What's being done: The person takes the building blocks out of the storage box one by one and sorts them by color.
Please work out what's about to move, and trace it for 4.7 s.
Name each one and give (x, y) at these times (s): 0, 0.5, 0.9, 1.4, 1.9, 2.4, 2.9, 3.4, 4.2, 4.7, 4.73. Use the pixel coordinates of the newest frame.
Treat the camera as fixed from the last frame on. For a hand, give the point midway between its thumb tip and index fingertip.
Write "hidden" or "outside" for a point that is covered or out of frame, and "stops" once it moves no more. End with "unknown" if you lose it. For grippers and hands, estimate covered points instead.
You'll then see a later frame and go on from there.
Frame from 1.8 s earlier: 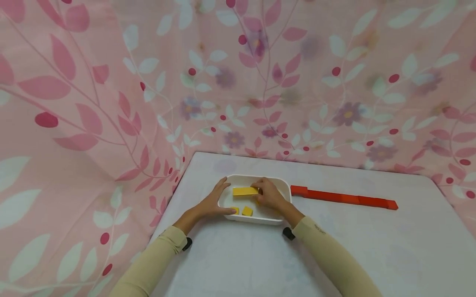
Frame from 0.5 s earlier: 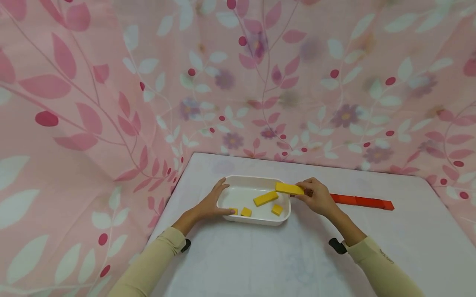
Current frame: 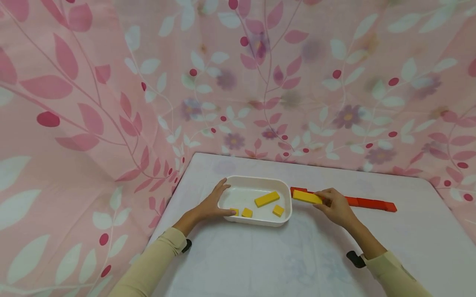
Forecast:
long yellow block: (308, 197) (308, 205) (306, 208) stops
right hand: (313, 201) (313, 210) (309, 213) (308, 213) (308, 213) (309, 212) (307, 206) (297, 199) (274, 196) (263, 199) (263, 199)

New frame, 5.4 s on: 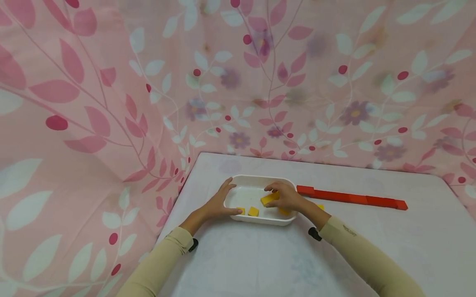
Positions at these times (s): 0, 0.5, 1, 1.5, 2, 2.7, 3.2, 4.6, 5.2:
long yellow block: (272, 198) (271, 199) (269, 201) (268, 195) (269, 191) (275, 190) (297, 190) (337, 209) (336, 212)
right hand: (264, 199) (266, 202) (264, 203) (261, 198) (262, 194) (267, 192) (290, 193) (331, 210) (330, 214)

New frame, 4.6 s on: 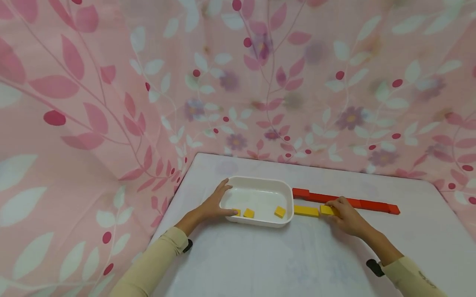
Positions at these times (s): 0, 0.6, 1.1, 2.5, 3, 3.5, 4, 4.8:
right hand: (326, 213) (325, 216) (323, 216) (306, 201) (296, 200) (285, 200) (268, 203) (252, 208)

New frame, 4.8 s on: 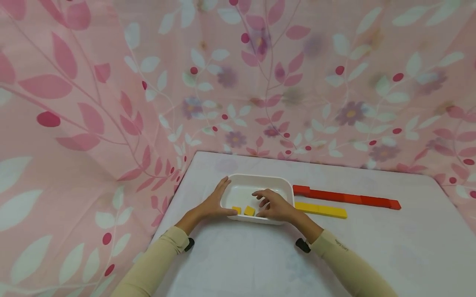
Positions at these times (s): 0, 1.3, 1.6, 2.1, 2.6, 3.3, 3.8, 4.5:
small yellow cube: (249, 211) (251, 210) (251, 207) (252, 202) (252, 204) (258, 194) (276, 194) (319, 202)
right hand: (252, 206) (246, 213) (247, 210) (248, 206) (248, 207) (253, 196) (271, 197) (315, 204)

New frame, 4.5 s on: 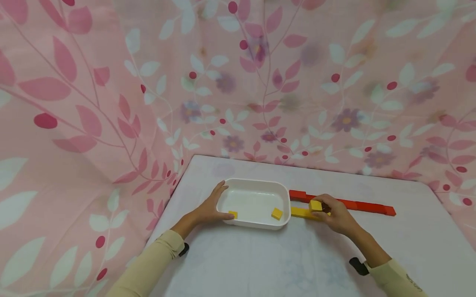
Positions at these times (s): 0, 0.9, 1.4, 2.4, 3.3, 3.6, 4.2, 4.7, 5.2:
small yellow cube: (315, 206) (353, 216) (347, 217) stops
right hand: (312, 209) (349, 221) (344, 221) (341, 219) (341, 209) (326, 205) (299, 201) (276, 204) (255, 207)

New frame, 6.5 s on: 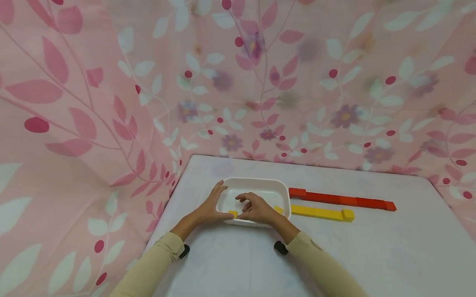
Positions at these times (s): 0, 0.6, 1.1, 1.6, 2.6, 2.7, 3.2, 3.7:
small yellow cube: (234, 214) (234, 214) (233, 212) (235, 211) (235, 208) (234, 209) (237, 204) (238, 200)

